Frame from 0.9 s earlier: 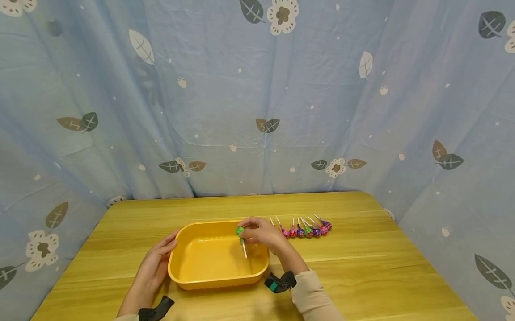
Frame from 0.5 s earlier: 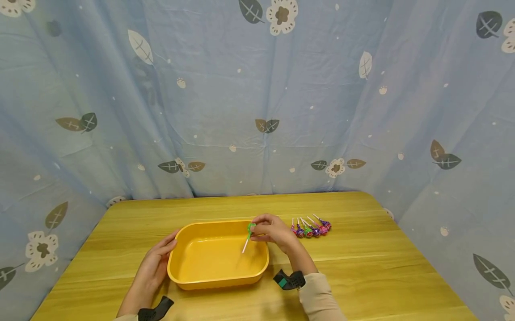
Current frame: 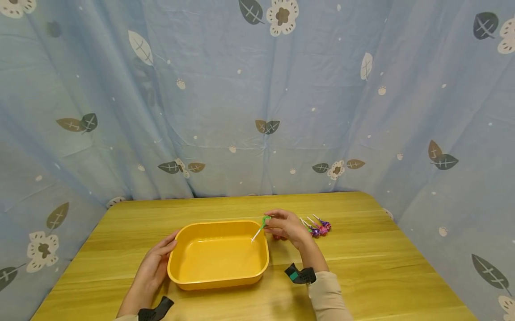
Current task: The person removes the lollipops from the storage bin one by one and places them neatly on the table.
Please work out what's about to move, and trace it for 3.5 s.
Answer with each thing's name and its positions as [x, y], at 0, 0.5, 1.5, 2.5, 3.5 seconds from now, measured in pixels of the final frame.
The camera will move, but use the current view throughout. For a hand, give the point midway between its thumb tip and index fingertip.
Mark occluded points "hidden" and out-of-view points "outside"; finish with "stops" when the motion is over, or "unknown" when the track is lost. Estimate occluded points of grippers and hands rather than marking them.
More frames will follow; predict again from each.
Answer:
green lollipop: [262, 226] [282, 219] [308, 220] [328, 221] [334, 225]
right hand: [263, 219] [285, 214] [312, 217] [330, 221] [335, 226]

